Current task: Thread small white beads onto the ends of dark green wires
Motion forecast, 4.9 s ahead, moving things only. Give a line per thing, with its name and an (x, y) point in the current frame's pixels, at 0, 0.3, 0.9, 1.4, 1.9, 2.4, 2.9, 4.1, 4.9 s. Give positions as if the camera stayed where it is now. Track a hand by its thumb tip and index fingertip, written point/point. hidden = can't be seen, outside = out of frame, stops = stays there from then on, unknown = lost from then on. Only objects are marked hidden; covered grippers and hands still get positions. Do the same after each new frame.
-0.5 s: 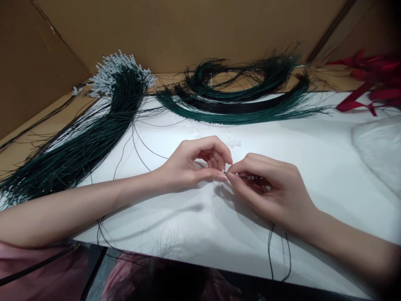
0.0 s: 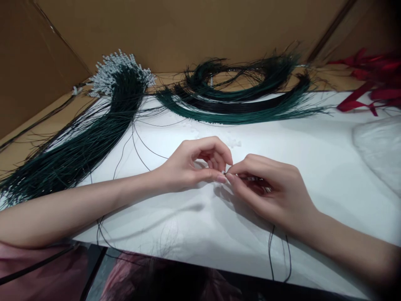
left hand: (231, 184)/(229, 166) (231, 184)/(230, 166) (232, 178)/(233, 163) (231, 176)/(231, 163) (232, 175)/(233, 164) (231, 172)/(234, 154) (231, 173)/(233, 153) (226, 161)/(229, 149) (229, 174)/(230, 154)
right hand: (233, 177)/(230, 185) (233, 176)/(230, 185) (234, 177)/(234, 184) (235, 177)/(238, 185) (235, 173)/(236, 183) (234, 172)/(236, 182) (234, 176)/(232, 178) (236, 170)/(237, 181) (235, 174)/(234, 183)

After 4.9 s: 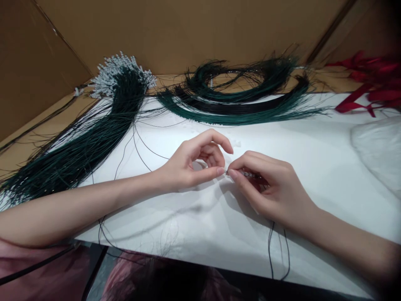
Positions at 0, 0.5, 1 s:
left hand: (229, 174)/(230, 155) (212, 140)/(216, 136) (215, 150)/(216, 148)

